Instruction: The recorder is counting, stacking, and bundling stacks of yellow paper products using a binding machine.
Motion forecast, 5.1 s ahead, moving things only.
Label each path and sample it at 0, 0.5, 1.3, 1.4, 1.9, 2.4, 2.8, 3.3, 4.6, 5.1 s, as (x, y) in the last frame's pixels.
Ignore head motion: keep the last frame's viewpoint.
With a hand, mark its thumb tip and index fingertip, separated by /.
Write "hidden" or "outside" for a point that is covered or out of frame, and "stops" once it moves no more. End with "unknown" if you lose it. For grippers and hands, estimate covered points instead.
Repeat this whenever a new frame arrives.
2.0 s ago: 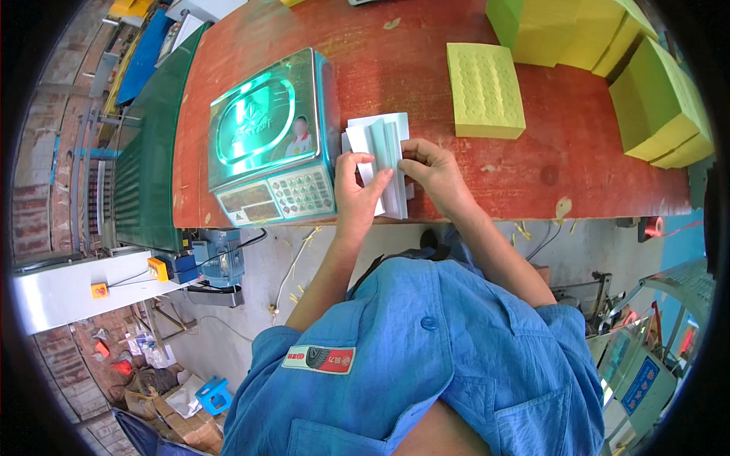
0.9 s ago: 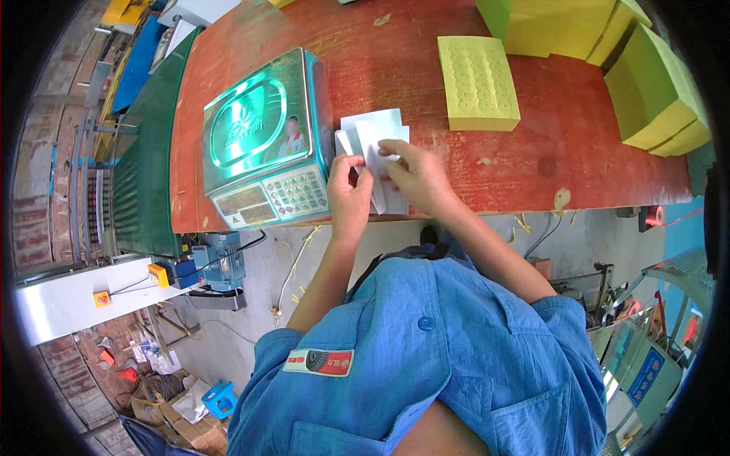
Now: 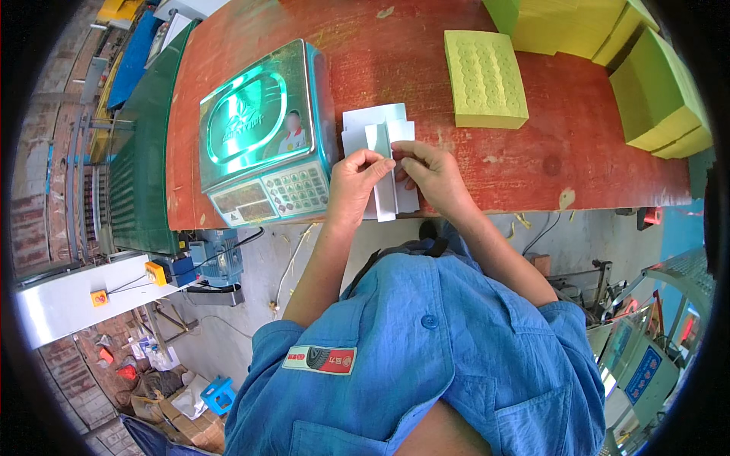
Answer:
white paper sheet: (376, 169) (375, 168) (364, 164) (355, 176) (604, 147) (667, 66) (663, 67) (665, 69) (613, 247) (557, 371)
white paper sheet: (400, 160) (400, 159) (389, 158) (387, 148) (597, 167) (608, 169) (609, 171) (626, 171) (586, 326) (527, 429)
tall yellow paper stack: (654, 89) (654, 89) (654, 89) (654, 89) (654, 89) (654, 89) (654, 89) (654, 89) (595, 245) (543, 375)
left hand: (391, 161)/(386, 167) (392, 163)/(386, 166) (363, 168)/(362, 159) (347, 175)/(337, 149) (566, 136)/(575, 124) (650, 37)/(646, 33) (648, 43)/(635, 17) unknown
right hand: (405, 161)/(394, 149) (408, 164)/(396, 149) (388, 163)/(396, 164) (399, 156)/(406, 158) (610, 175)/(613, 185) (619, 178)/(621, 186) (618, 179)/(621, 185) (637, 189)/(638, 186) (584, 336)/(594, 324) (528, 433)/(537, 424)

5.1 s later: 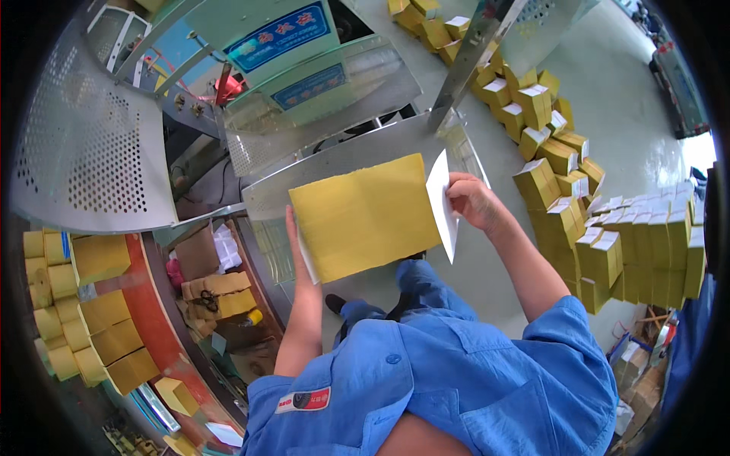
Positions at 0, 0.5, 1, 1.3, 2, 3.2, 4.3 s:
white paper sheet: (443, 205) (432, 193) hidden hidden hidden hidden hidden
tall yellow paper stack: (365, 217) (359, 223) (365, 221) (369, 219) (361, 172) (374, 154) (377, 147)
left hand: (302, 215)/(309, 197) (292, 230)/(301, 223) (288, 228)/(307, 221) (290, 226)/(307, 220) (315, 225)/(307, 204) (367, 195)/(357, 181) (358, 191)/(349, 180)
right hand: (451, 195)/(432, 187) (442, 193)/(428, 174) (432, 191)/(421, 181) (437, 183)/(424, 176) (433, 147)/(417, 136) (359, 108)/(357, 58) (437, 152)/(440, 128)

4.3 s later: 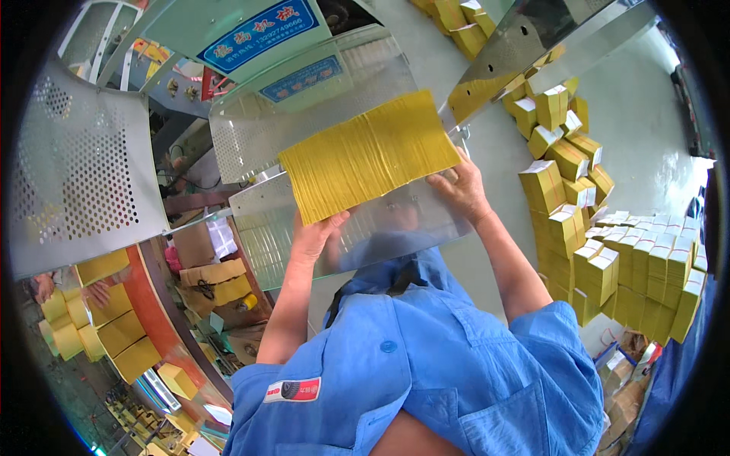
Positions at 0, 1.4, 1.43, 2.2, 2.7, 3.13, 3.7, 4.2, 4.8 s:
white paper sheet: hidden hidden hidden hidden hidden (410, 106) (413, 106) (404, 156) (404, 148)
tall yellow paper stack: (368, 156) (355, 180) (356, 177) (353, 137) (352, 137) (355, 136) (359, 132) (354, 190) (355, 183)
left hand: (342, 212)/(334, 197) (289, 208)/(306, 190) (290, 203)/(307, 185) (298, 149)/(300, 133) (311, 157)/(306, 140) (315, 151)/(311, 135) (320, 143)/(315, 131) (301, 226)/(310, 213) (319, 221)/(320, 210)
right hand: (430, 174)/(437, 146) (422, 153)/(406, 137) (422, 148)/(407, 133) (417, 115)/(402, 103) (417, 112)/(400, 100) (421, 113)/(411, 107) (429, 112)/(413, 107) (412, 160)/(402, 155) (409, 152)/(403, 151)

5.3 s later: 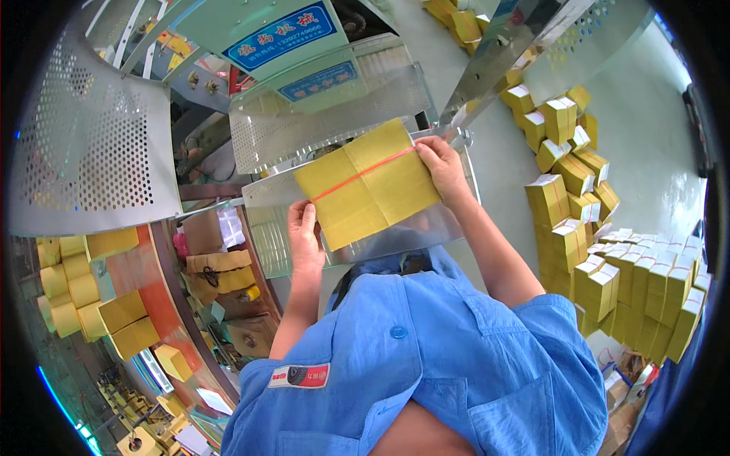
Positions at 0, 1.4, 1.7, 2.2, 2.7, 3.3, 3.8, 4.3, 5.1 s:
white paper sheet: hidden (433, 201) (515, 292) hidden hidden hidden hidden hidden hidden
tall yellow paper stack: (367, 184) (370, 209) (462, 272) (545, 331) (573, 343) (577, 315) (576, 315) (579, 318) hidden
left hand: (307, 206)/(311, 202) (326, 212)/(345, 212) (464, 265)/(471, 263) (578, 325)/(569, 322) (598, 343)/(596, 335) (595, 319)/(595, 305) (594, 317)/(600, 303) (576, 325)/(582, 312) (398, 382)/(390, 375)
right hand: (419, 146)/(414, 149) (446, 213)/(433, 209) (516, 301)/(511, 288) (556, 367)/(554, 356) (578, 372)/(579, 363) (587, 340)/(586, 333) (587, 337)/(585, 330) (563, 354)/(559, 354) (494, 290)/(494, 287)

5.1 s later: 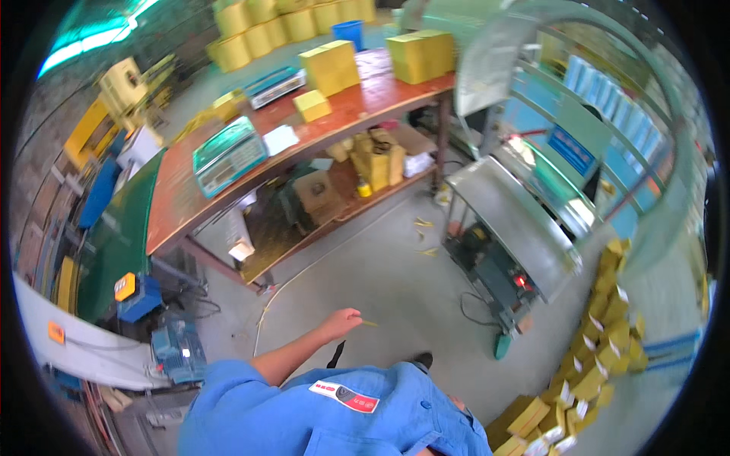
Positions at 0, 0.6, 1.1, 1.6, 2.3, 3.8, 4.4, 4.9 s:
white paper sheet: hidden hidden (280, 141) (280, 140) (280, 143) (281, 147) (278, 115) (305, 47)
white paper sheet: hidden hidden hidden hidden (291, 142) (289, 139) (333, 123) (379, 105)
left hand: (360, 321)/(358, 314) (325, 223)/(324, 222) (300, 145)/(287, 140) (288, 150)/(286, 151) (281, 146)/(279, 141) (289, 149)/(286, 149) (282, 124)/(283, 115) (296, 49)/(296, 50)
right hand: (447, 395)/(448, 396) (445, 268)/(443, 271) (345, 174)/(341, 180) (301, 141)/(298, 146) (302, 141)/(298, 139) (292, 140)/(295, 144) (345, 121)/(349, 122) (391, 103)/(392, 104)

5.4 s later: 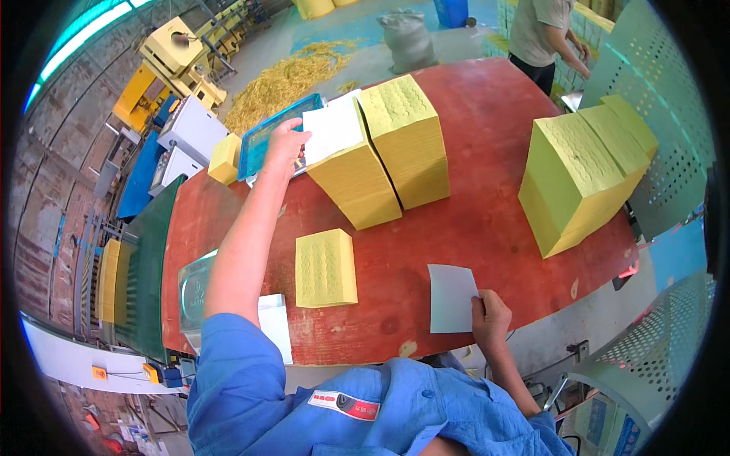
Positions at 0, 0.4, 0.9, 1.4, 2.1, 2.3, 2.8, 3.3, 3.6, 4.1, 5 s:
white paper sheet: (333, 130) (333, 133) (336, 148) (357, 256) (357, 325) hidden hidden hidden hidden hidden hidden
white paper sheet: (453, 299) (452, 299) (452, 298) (486, 335) (408, 385) (439, 446) outside outside outside hidden hidden
tall yellow paper stack: (351, 169) (351, 169) (359, 187) (392, 272) (386, 400) (424, 442) outside outside outside stops
left hand: (311, 133)/(305, 122) (303, 113)/(296, 108) (347, 126)/(347, 130) (381, 203)/(380, 194) (378, 313)/(390, 276) (393, 375)/(419, 354) outside outside/(503, 455) outside outside outside
right hand: (477, 299)/(478, 297) (478, 301)/(479, 299) (480, 300)/(479, 298) (491, 333)/(489, 329) (423, 395)/(424, 383) outside/(456, 449) outside outside outside outside outside

